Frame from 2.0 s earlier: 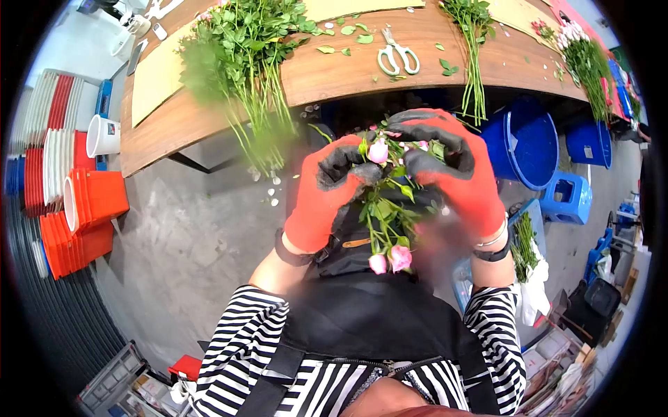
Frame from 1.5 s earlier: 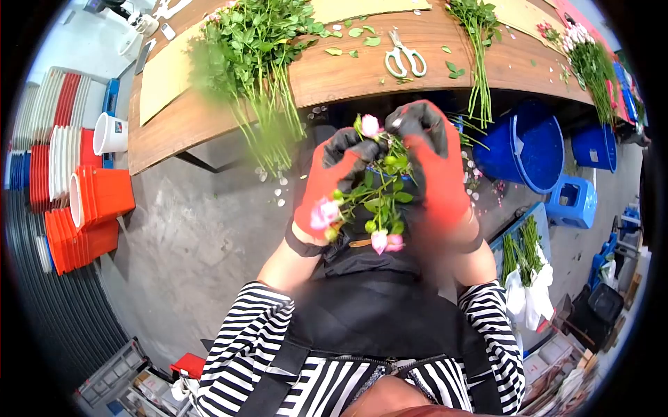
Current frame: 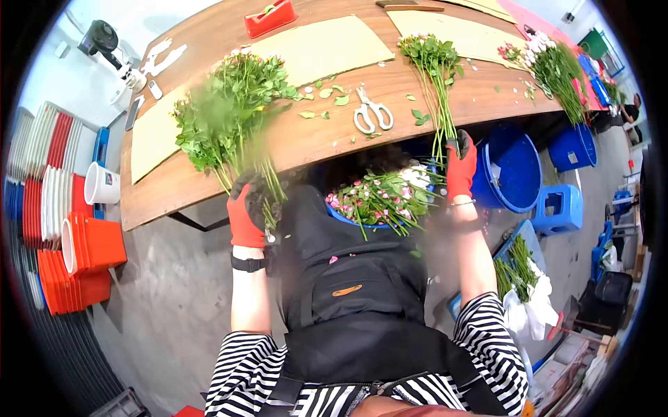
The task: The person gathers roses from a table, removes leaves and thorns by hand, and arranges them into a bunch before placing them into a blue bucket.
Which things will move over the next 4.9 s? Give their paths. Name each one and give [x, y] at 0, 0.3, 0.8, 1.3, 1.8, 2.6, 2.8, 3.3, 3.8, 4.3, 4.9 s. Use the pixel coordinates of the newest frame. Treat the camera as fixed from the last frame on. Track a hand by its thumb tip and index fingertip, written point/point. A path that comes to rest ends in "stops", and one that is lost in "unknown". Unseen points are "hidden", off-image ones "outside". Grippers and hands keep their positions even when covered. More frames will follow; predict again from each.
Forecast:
pink spray rose stem with many blooms: hidden hidden hidden [337, 113] [341, 72] [307, 151] [301, 156] [297, 153] [248, 165] [291, 166] [309, 167]
leafy rose stem with small buds: hidden hidden hidden [300, 109] [294, 124] stops
left hand: [255, 182]/[253, 168] [281, 172]/[257, 156] [260, 170]/[242, 159] [325, 175]/[321, 179] [349, 197]/[343, 187] [316, 179]/[303, 158] [299, 174]/[287, 155] [301, 178]/[291, 161] [262, 179]/[256, 165] [319, 197]/[307, 177] [331, 202]/[316, 179]
right hand: [449, 146]/[461, 134] [400, 188]/[406, 172] [375, 216]/[380, 201] [364, 216]/[362, 206] [343, 151]/[336, 139] [357, 212]/[361, 163] [367, 222]/[355, 202] [338, 222]/[340, 186] [377, 233]/[373, 205] [345, 201]/[326, 181] [334, 198]/[321, 184]

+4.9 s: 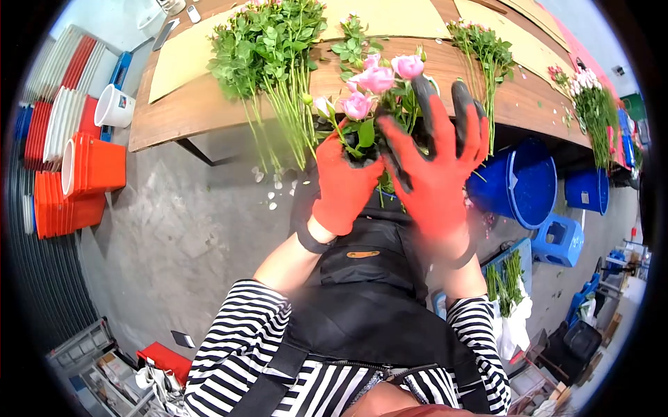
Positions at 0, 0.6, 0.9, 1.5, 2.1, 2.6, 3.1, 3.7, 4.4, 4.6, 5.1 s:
pink spray rose stem with many blooms: [376, 106] [386, 110] [347, 99] [417, 154] [402, 214] [408, 198] [406, 202] [406, 196] [407, 218] [406, 232] [395, 212]
left hand: [385, 151]/[374, 123] [394, 156]/[386, 136] [368, 135]/[354, 124] [387, 192]/[384, 144] [406, 199]/[417, 168] [404, 176]/[397, 155] [403, 182]/[402, 155] [400, 171]/[402, 160] [398, 202]/[407, 178] [394, 213]/[410, 194] [395, 184]/[401, 170]
right hand: [397, 145]/[393, 125] [408, 160]/[412, 148] [429, 178]/[445, 156] [431, 167]/[435, 141] [414, 198]/[408, 165] [420, 191]/[439, 160] [413, 184]/[432, 158] [427, 179]/[437, 144] [438, 196]/[444, 154] [435, 201]/[438, 170] [433, 194]/[429, 155]

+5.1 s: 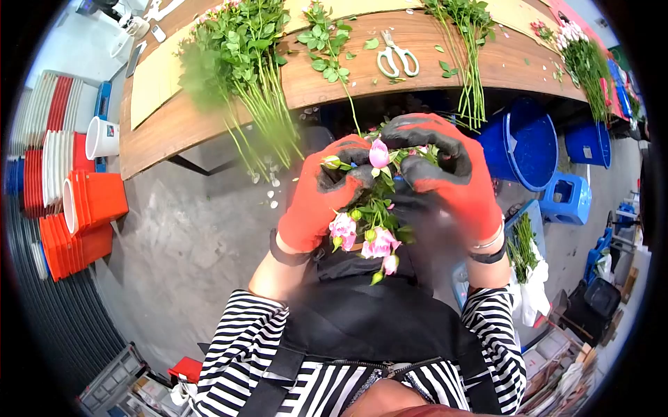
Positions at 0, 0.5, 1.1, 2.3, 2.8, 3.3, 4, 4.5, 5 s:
pink spray rose stem with many blooms: [372, 206] [360, 195] [369, 181] [378, 174] [378, 190] [387, 207] [370, 189] [364, 180] [356, 168]
left hand: [367, 176]/[374, 158] [351, 151]/[361, 135] [365, 168]/[372, 135] [367, 161]/[368, 134] [384, 186]/[393, 145] [384, 203]/[390, 173] [358, 183]/[364, 156] [357, 165]/[358, 134] [345, 149]/[345, 128]
right hand: [411, 181]/[399, 139] [414, 146]/[421, 100] [395, 180]/[397, 122] [405, 162]/[413, 114] [411, 144]/[405, 119] [418, 198]/[411, 157] [420, 152]/[406, 121] [416, 153]/[406, 118] [396, 174]/[398, 129]

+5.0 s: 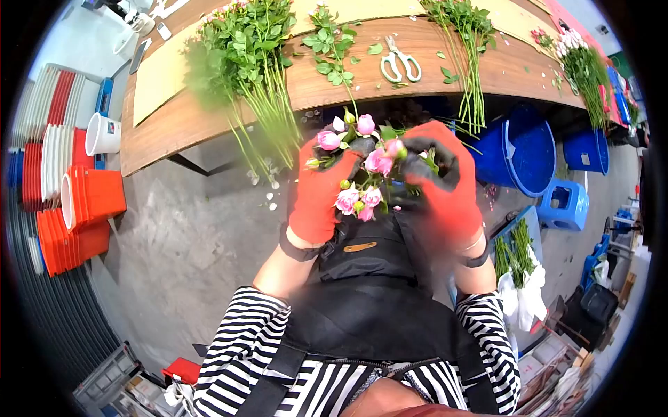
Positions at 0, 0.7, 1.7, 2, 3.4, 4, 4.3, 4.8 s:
pink spray rose stem with many blooms: [362, 167] [364, 183] [375, 175] [381, 181] [382, 203] [392, 228] [382, 211] [382, 220]
left hand: [352, 149]/[352, 129] [370, 168]/[361, 148] [375, 165]/[368, 133] [388, 173]/[378, 148] [380, 199]/[385, 158] [393, 222]/[407, 190] [380, 208]/[391, 171] [383, 205]/[398, 183]
right hand: [402, 173]/[404, 130] [425, 156]/[417, 126] [398, 179]/[400, 140] [407, 182]/[409, 137] [440, 193]/[440, 141] [431, 186]/[422, 160] [435, 175]/[427, 146] [434, 171]/[420, 144]

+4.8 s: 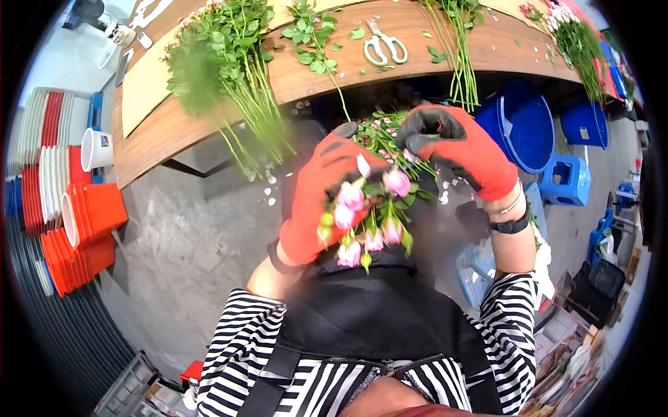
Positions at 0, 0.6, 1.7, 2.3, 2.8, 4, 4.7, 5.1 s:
pink spray rose stem with many blooms: [368, 214] [355, 177] [356, 139] [345, 142] [361, 162] [362, 176] [363, 199] [352, 174]
left hand: [368, 198]/[382, 173] [358, 168]/[348, 136] [352, 150]/[339, 111] [345, 150]/[343, 119] [357, 153]/[351, 122] [368, 175]/[376, 153] [372, 199]/[382, 163] [357, 168]/[361, 140]
right hand: [421, 156]/[404, 128] [385, 156]/[389, 126] [396, 150]/[381, 112] [394, 185]/[381, 151] [381, 159]/[394, 128] [411, 149]/[410, 103] [409, 143]/[400, 125] [397, 161]/[381, 120]

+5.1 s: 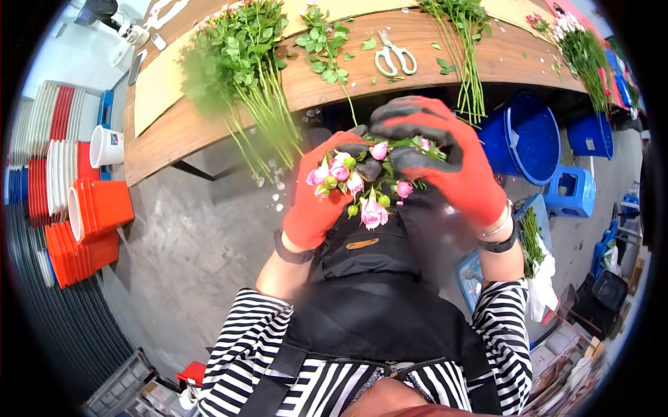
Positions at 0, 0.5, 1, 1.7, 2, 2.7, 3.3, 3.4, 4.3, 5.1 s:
pink spray rose stem with many blooms: [362, 179] [357, 160] [354, 146] [361, 153] [357, 152] [365, 164] [387, 196] [389, 202] [349, 171] [321, 122]
left hand: [367, 174]/[372, 147] [343, 162]/[345, 139] [348, 151]/[333, 125] [369, 159]/[358, 127] [354, 158]/[351, 126] [370, 175]/[368, 139] [396, 200]/[394, 167] [392, 205]/[394, 179] [341, 176]/[356, 137] [282, 111]/[296, 91]
right hand: [404, 168]/[391, 129] [396, 137]/[411, 101] [385, 162]/[390, 125] [388, 155]/[401, 121] [385, 158]/[393, 119] [406, 137]/[402, 109] [431, 186]/[417, 146] [432, 187]/[421, 147] [388, 176]/[382, 131] [388, 191]/[391, 158]

